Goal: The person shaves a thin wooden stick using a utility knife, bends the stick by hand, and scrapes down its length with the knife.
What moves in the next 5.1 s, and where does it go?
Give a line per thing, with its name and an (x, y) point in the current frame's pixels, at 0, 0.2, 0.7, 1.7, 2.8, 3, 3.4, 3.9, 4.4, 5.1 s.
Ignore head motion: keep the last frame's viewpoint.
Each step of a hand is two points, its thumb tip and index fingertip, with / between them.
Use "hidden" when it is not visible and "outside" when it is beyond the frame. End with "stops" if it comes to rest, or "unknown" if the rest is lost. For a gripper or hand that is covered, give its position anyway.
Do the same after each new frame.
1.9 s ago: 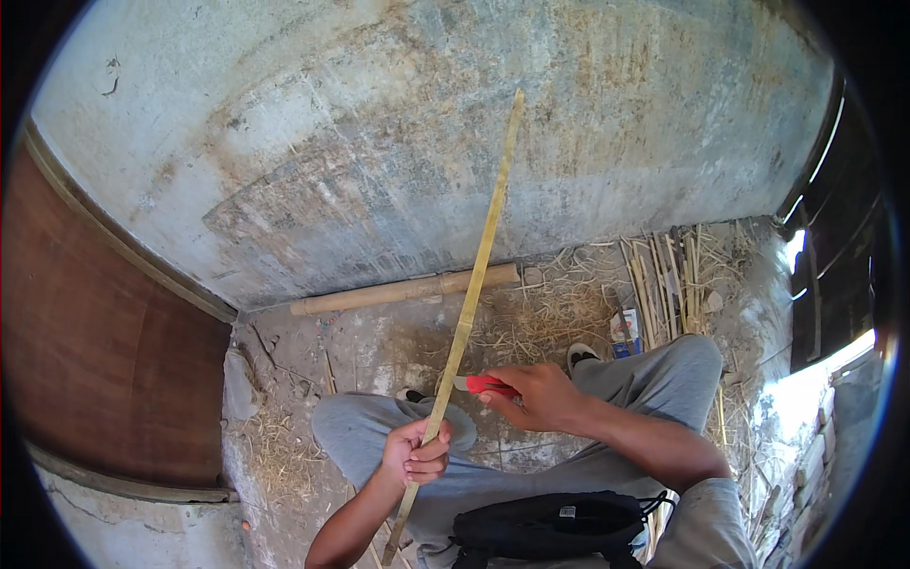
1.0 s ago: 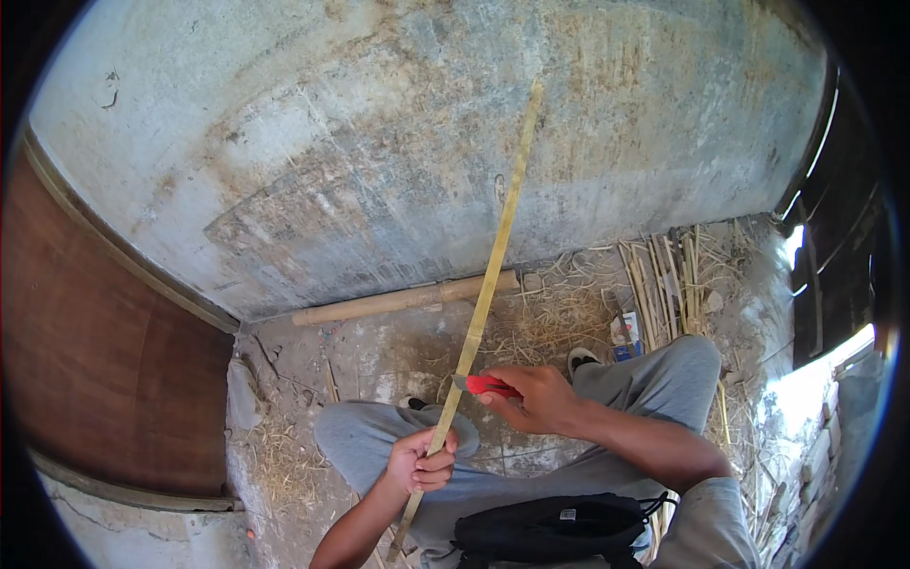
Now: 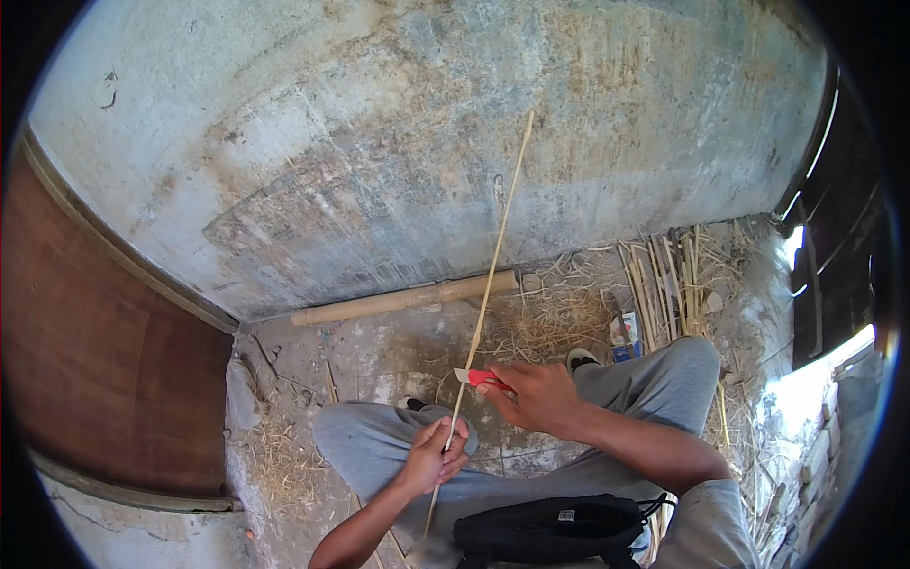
red utility knife: (495, 380) (494, 379) (500, 361) (492, 376) (498, 351) (499, 351) (499, 353) (532, 307) (526, 312) (585, 259)
thin bamboo strip: (478, 330) (477, 330) (479, 333) (473, 333) (471, 340) (474, 338) (473, 335) (486, 338) (482, 341) (463, 392)
left hand: (445, 417)/(465, 436) (447, 415)/(462, 434) (446, 418)/(460, 438) (442, 420)/(459, 439) (439, 413)/(451, 433) (441, 412)/(453, 434) (444, 415)/(455, 436) (446, 425)/(456, 445) (437, 433)/(446, 455) (407, 491)/(424, 508)
right hand: (486, 394)/(497, 373) (486, 393)/(495, 370) (489, 372)/(504, 359) (483, 388)/(491, 371) (488, 363)/(502, 348) (488, 362)/(501, 350) (490, 364)/(503, 350) (519, 319)/(529, 313) (518, 316)/(526, 310) (580, 253)/(570, 273)

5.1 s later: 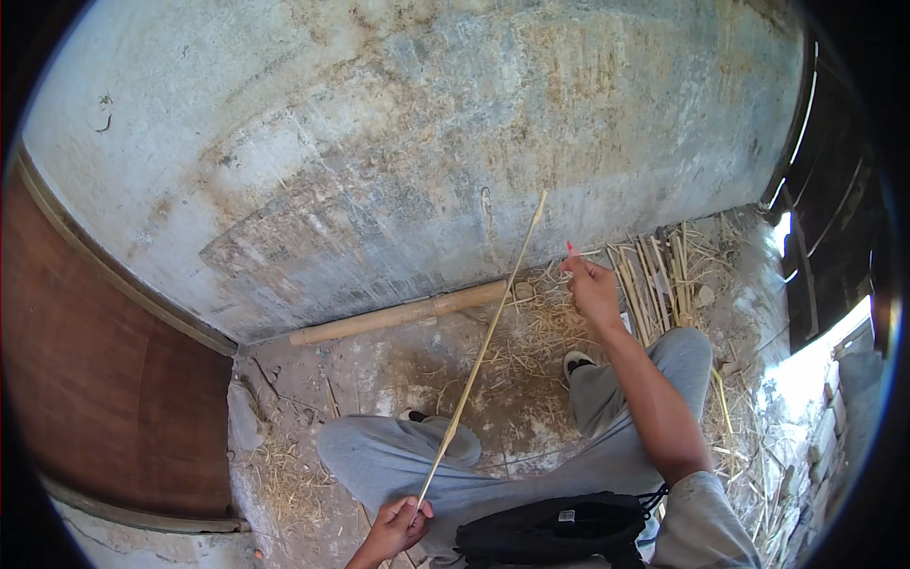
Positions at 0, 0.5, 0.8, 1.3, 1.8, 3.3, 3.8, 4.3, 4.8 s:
red utility knife: (574, 262) (554, 278) (527, 302) (535, 293) (552, 281) (580, 281) (580, 278) (607, 274) (733, 314)
thin bamboo strip: (464, 398) (457, 393) (459, 392) (448, 422) (435, 456) (470, 433) (460, 433) (253, 445) (347, 503)
left hand: (414, 498)/(432, 513) (413, 493)/(433, 508) (409, 495)/(429, 507) (398, 516)/(411, 528) (379, 538)/(399, 551) (400, 536)/(417, 554) (403, 538)/(411, 534) (306, 524)/(317, 535) (374, 543)/(373, 549)
right hand: (569, 256)/(560, 276) (541, 274)/(532, 294) (522, 301)/(523, 303) (524, 299)/(529, 294) (543, 284)/(553, 286) (558, 270)/(552, 273) (562, 266)/(554, 271) (586, 257)/(583, 267) (725, 296)/(718, 315)

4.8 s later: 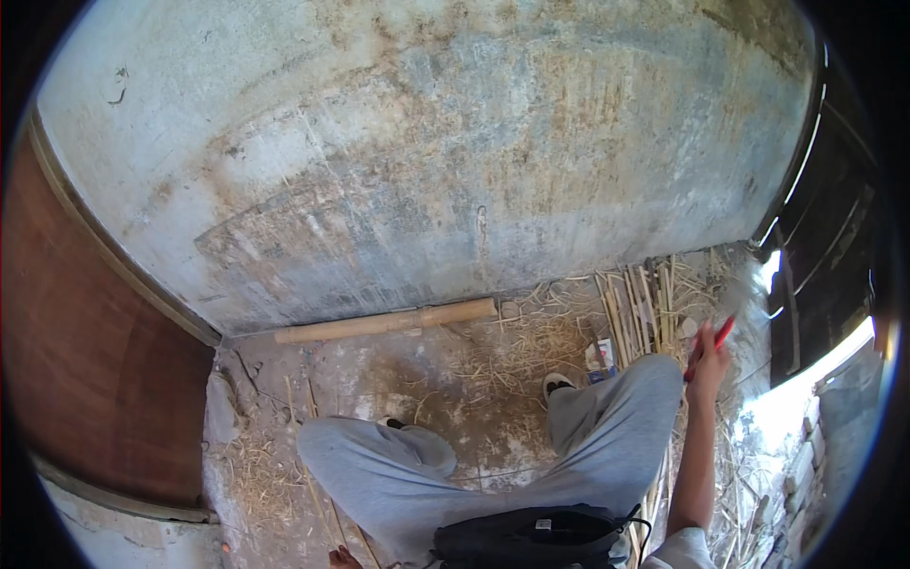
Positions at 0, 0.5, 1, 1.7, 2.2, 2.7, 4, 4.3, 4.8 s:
red utility knife: (712, 344) (665, 454) (661, 485) (673, 464) (675, 457) (677, 450) (789, 384) (760, 368) (691, 363)
thin bamboo strip: (318, 505) (343, 517) (343, 514) (304, 490) stops
thin bamboo strip: hidden hidden hidden hidden hidden (688, 359) (793, 220) (625, 269) (523, 379)
left hand: (343, 546)/(342, 553) (356, 548)/(350, 547) (398, 562)/(392, 556) (401, 555)/(402, 552) (401, 567)/(404, 559) (408, 561)/(403, 556) (324, 497)/(315, 489) (337, 457)/(314, 448) (438, 420)/(422, 395)
right hand: (706, 327)/(698, 345) (657, 458)/(658, 463) (639, 458)/(643, 463) (630, 427)/(632, 431) (634, 421)/(633, 426) (661, 426)/(657, 431) (782, 375)/(787, 370) (758, 365)/(762, 350) (679, 358)/(684, 347)

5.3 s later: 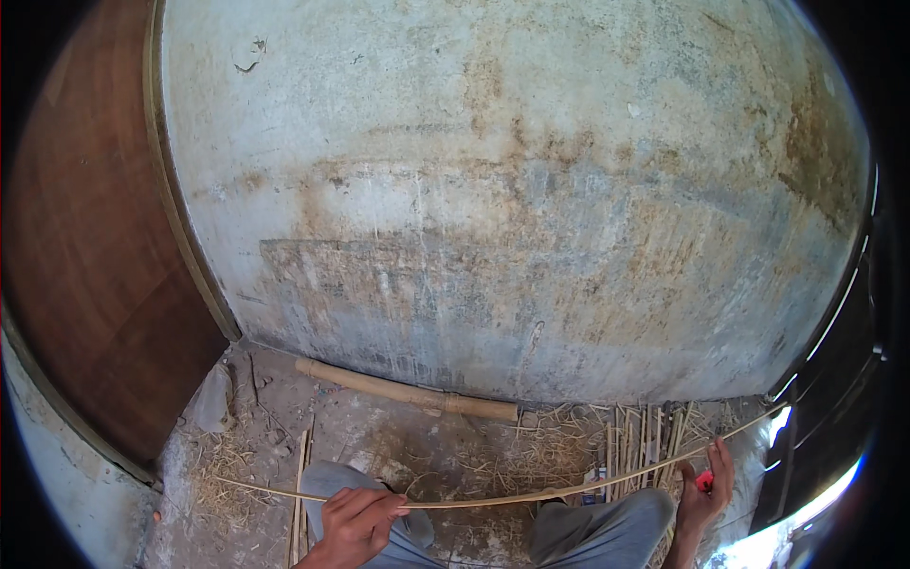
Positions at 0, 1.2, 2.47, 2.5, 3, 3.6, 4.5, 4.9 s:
red utility knife: (704, 481) (605, 430) (570, 446) (569, 447) (556, 435) (569, 421) (569, 437) (548, 433)
thin bamboo strip: (519, 498) (513, 477) (502, 491) (501, 493) (475, 491) (476, 490) (490, 498) (475, 491)
left hand: (399, 510)/(400, 504) (356, 564)/(355, 566) (514, 488)/(511, 477) (517, 482)/(515, 479) (488, 462)/(502, 484) (489, 457)/(501, 476) (519, 478)/(516, 481) (495, 459)/(506, 474)
right hand: (688, 470)/(714, 448) (580, 414)/(575, 416) (545, 433)/(541, 437) (545, 433)/(541, 438) (553, 436)/(556, 432) (565, 425)/(567, 416) (548, 434)/(543, 437) (541, 436)/(542, 429)

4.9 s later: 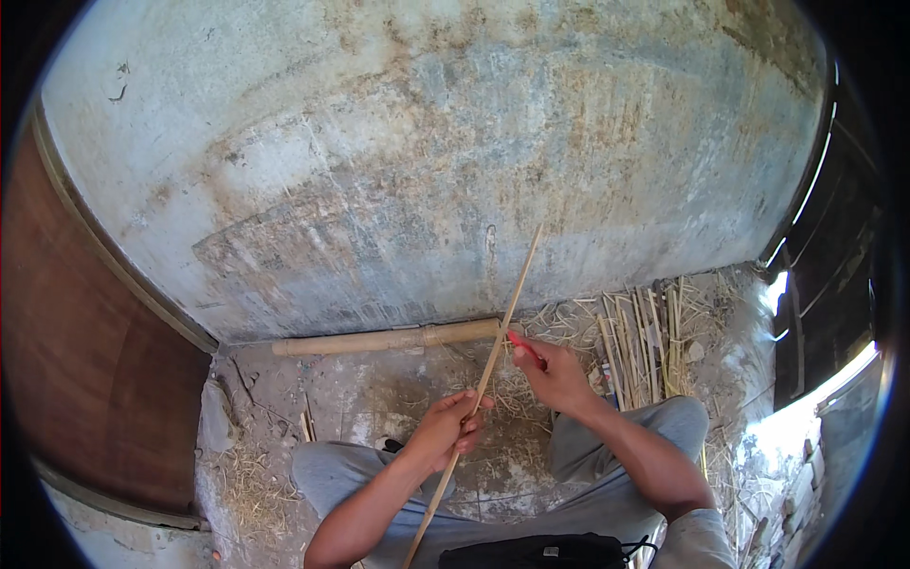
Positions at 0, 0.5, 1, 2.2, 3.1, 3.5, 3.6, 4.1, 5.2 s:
red utility knife: (526, 349) (505, 377) (512, 368) (558, 317) (505, 377) (495, 389) (497, 391) (498, 391) (524, 351)
thin bamboo strip: (464, 434) (454, 436) (454, 440) (454, 451) (457, 452) (451, 457) stops
left hand: (475, 393)/(492, 406) (460, 399)/(478, 416) (460, 407)/(476, 423) (460, 416)/(469, 438) (462, 416)/(482, 425) (456, 412)/(471, 430) (456, 413)/(473, 431) (455, 413)/(469, 433) (461, 423)/(473, 446)
right hand: (518, 355)/(519, 345) (501, 386)/(506, 359) (505, 376)/(513, 353) (554, 319)/(560, 314) (507, 387)/(499, 367) (495, 393)/(492, 375) (496, 397)/(495, 379) (493, 397)/(497, 380) (517, 358)/(523, 346)

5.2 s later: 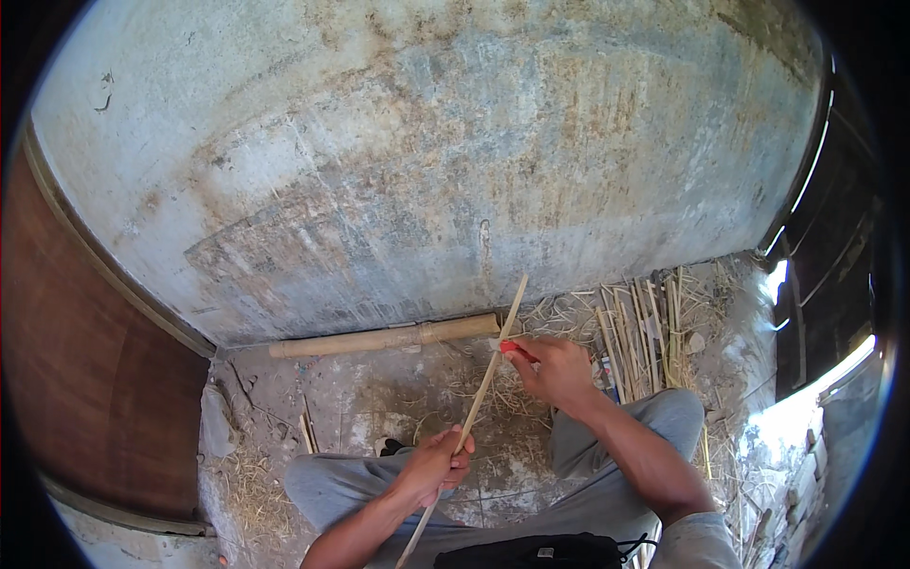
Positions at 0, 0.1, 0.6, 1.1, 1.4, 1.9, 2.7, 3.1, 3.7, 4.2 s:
red utility knife: (519, 351) (521, 348) (551, 321) (566, 313) (558, 334) (514, 382) (524, 346) (548, 318) (554, 324) (538, 347)
right hand: (512, 359)/(517, 346) (516, 353)/(521, 340) (542, 323)/(548, 317) (562, 309)/(568, 311) (545, 337)/(553, 330) (506, 385)/(507, 373) (516, 351)/(524, 344) (542, 316)/(551, 314) (548, 322)/(550, 316) (527, 347)/(528, 336)

